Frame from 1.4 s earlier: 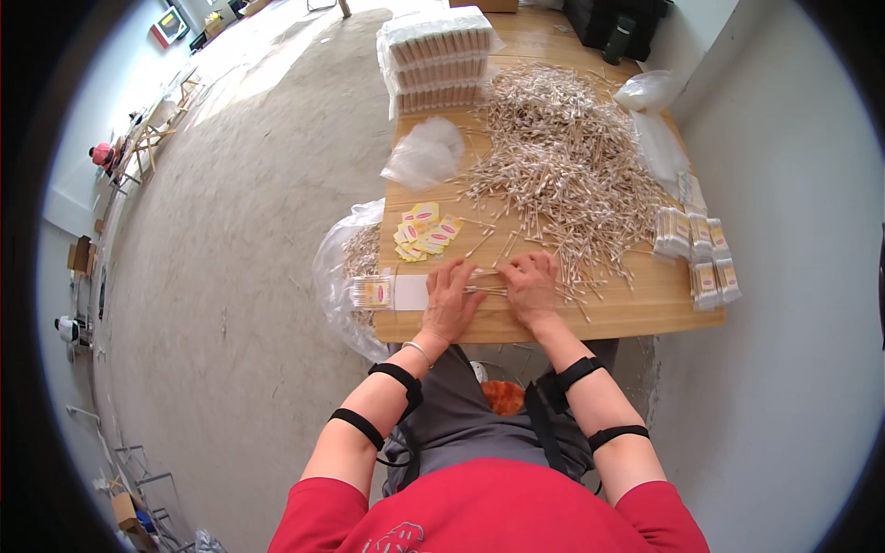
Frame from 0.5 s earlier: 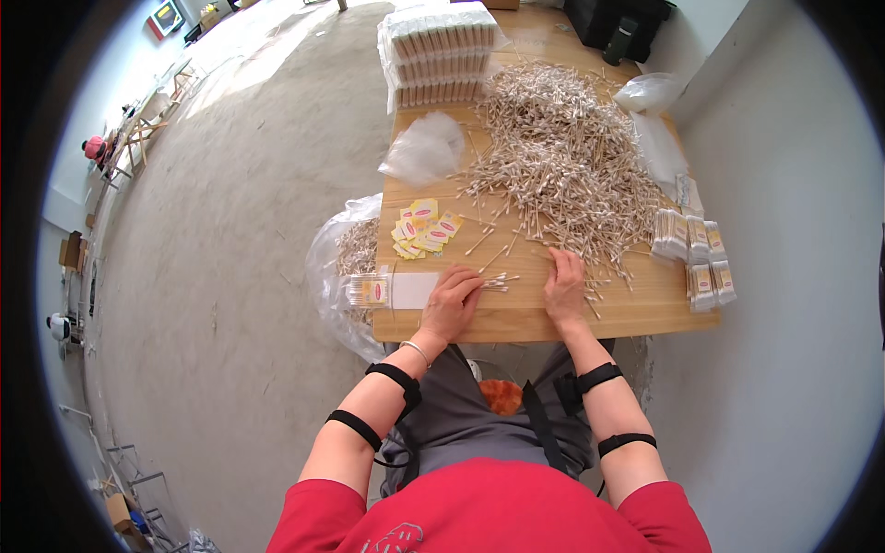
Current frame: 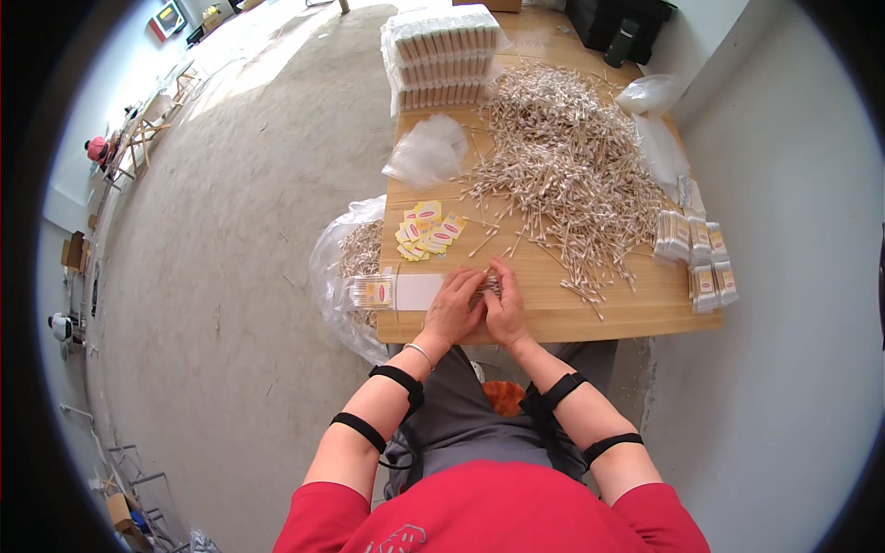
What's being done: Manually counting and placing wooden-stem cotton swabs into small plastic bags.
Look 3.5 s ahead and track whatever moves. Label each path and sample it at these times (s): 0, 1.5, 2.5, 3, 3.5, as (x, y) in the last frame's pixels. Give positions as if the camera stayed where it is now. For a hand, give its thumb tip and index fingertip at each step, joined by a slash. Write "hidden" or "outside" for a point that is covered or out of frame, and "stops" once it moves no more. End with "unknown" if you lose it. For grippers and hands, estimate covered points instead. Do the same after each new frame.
left hand: (484, 298)/(484, 275) (469, 288)/(449, 255) (461, 269)/(462, 251) stops
right hand: (492, 287)/(491, 265) (491, 278)/(490, 265) (501, 285)/(506, 256) (519, 273)/(520, 257) (481, 305)/(496, 261)

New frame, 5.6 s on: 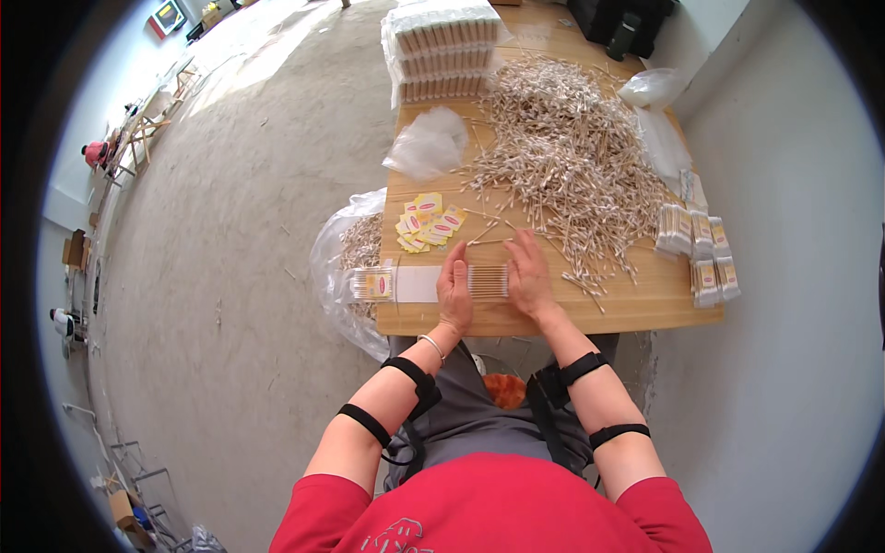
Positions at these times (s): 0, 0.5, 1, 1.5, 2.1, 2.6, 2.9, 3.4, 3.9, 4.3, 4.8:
right hand: (507, 262)/(503, 246) (503, 259)/(505, 235) (502, 264)/(500, 246) (493, 266)/(490, 245) (474, 307)/(494, 261) (473, 310)/(491, 266) (470, 309)/(490, 264) (468, 315)/(491, 262) unknown

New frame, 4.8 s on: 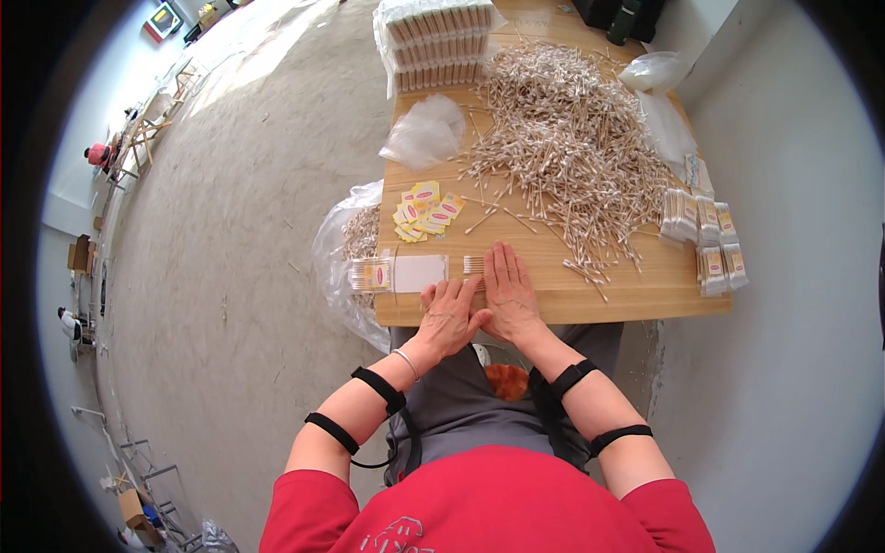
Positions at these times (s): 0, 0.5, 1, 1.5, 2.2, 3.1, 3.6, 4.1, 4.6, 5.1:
bunch of wooden cotton swabs: (476, 268) (475, 269) (477, 269) (478, 272) (477, 273) (458, 274) (430, 273) (406, 270) hidden hidden
left hand: (488, 313)/(476, 273) (488, 313)/(477, 272) (491, 307)/(476, 268) (489, 301)/(473, 263) (478, 290)/(471, 258) (441, 254)/(440, 234) (419, 260)/(414, 237) (372, 259)/(369, 248) (367, 258)/(377, 251) (357, 252)/(379, 244)
right hand: (474, 304)/(492, 250) (476, 304)/(492, 251) (477, 303)/(492, 251) (478, 299)/(491, 251) (470, 300)/(490, 252) (451, 298)/(473, 254) (422, 300)/(442, 255) (396, 296)/(421, 250) (382, 300)/(405, 252) (381, 265)/(396, 229)

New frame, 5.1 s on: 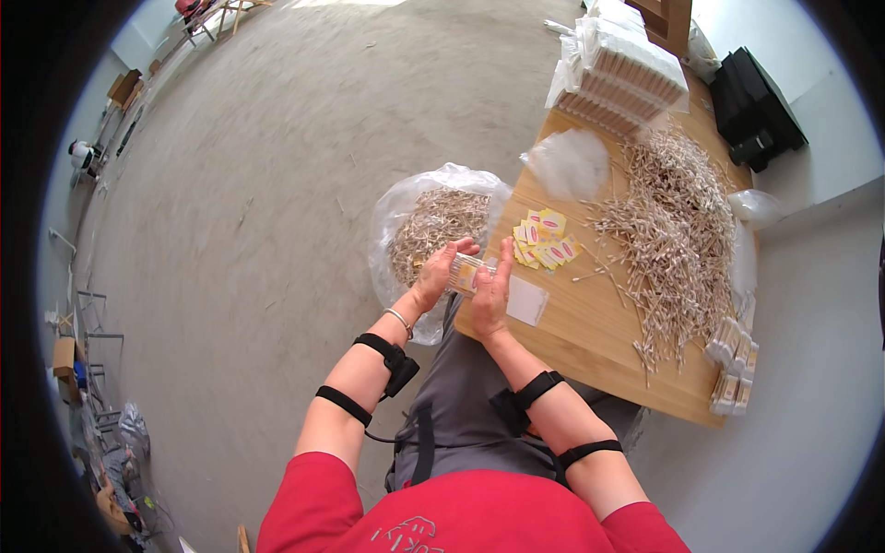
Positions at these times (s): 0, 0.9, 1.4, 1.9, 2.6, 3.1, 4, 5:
bunch of wooden cotton swabs: hidden hidden hidden (613, 312) (602, 305) (600, 313) (596, 324) (598, 327)
left hand: (454, 240)/(472, 240) (455, 248)/(464, 245) (563, 323)/(582, 298) (575, 323)/(589, 310) (583, 300)/(591, 271) (579, 310)/(586, 294) (577, 322)/(592, 297) (584, 330)/(601, 307)
right hand: (480, 269)/(506, 240) (577, 287)/(587, 268) (574, 338)/(580, 320) (612, 335)/(624, 325) (618, 321)/(625, 319) (604, 326)/(618, 314) (616, 325)/(620, 317) (600, 341)/(611, 333)

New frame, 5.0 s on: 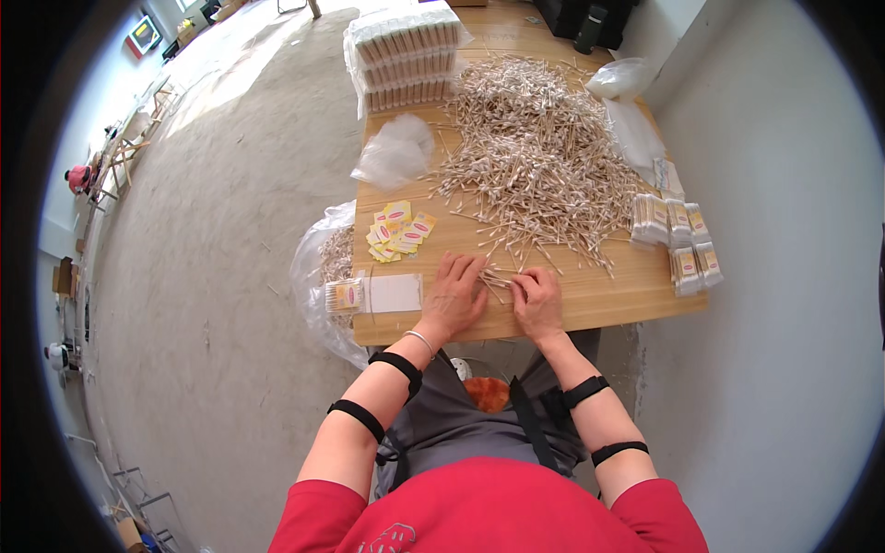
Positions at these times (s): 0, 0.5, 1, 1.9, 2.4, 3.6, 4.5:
bunch of wooden cotton swabs: (496, 279) (501, 277) (494, 280) (490, 279) (494, 279) (467, 279) (456, 286)
left hand: (483, 289)/(485, 260) (474, 282)/(476, 278) (478, 291)/(483, 280) (480, 287)/(477, 268) (482, 291)/(483, 273) (451, 311)/(450, 306) (444, 279)/(439, 257)
right hand: (508, 290)/(514, 277) (524, 286)/(524, 280) (512, 277)/(510, 271) (529, 240)/(530, 233) (535, 270)/(536, 252) (478, 298)/(494, 258) (456, 311)/(466, 265)

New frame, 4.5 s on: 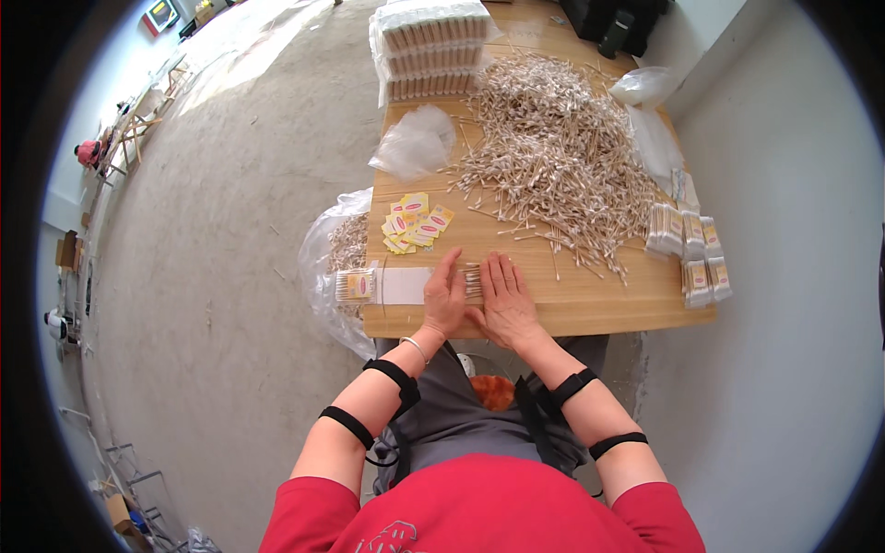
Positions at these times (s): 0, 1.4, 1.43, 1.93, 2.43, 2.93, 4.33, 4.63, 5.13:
left hand: (461, 272)/(458, 250) (450, 259)/(453, 241) (450, 259)/(453, 241) (445, 257)/(450, 239) (443, 256)/(450, 239) (442, 256)/(451, 240) (439, 259)/(451, 244) (439, 259)/(451, 244) (470, 334)/(462, 298)
right hand: (471, 306)/(485, 260) (490, 265)/(499, 239) (490, 264)/(499, 239) (485, 266)/(487, 242) (492, 266)/(487, 259) (483, 274)/(490, 247) (456, 309)/(479, 264) unknown

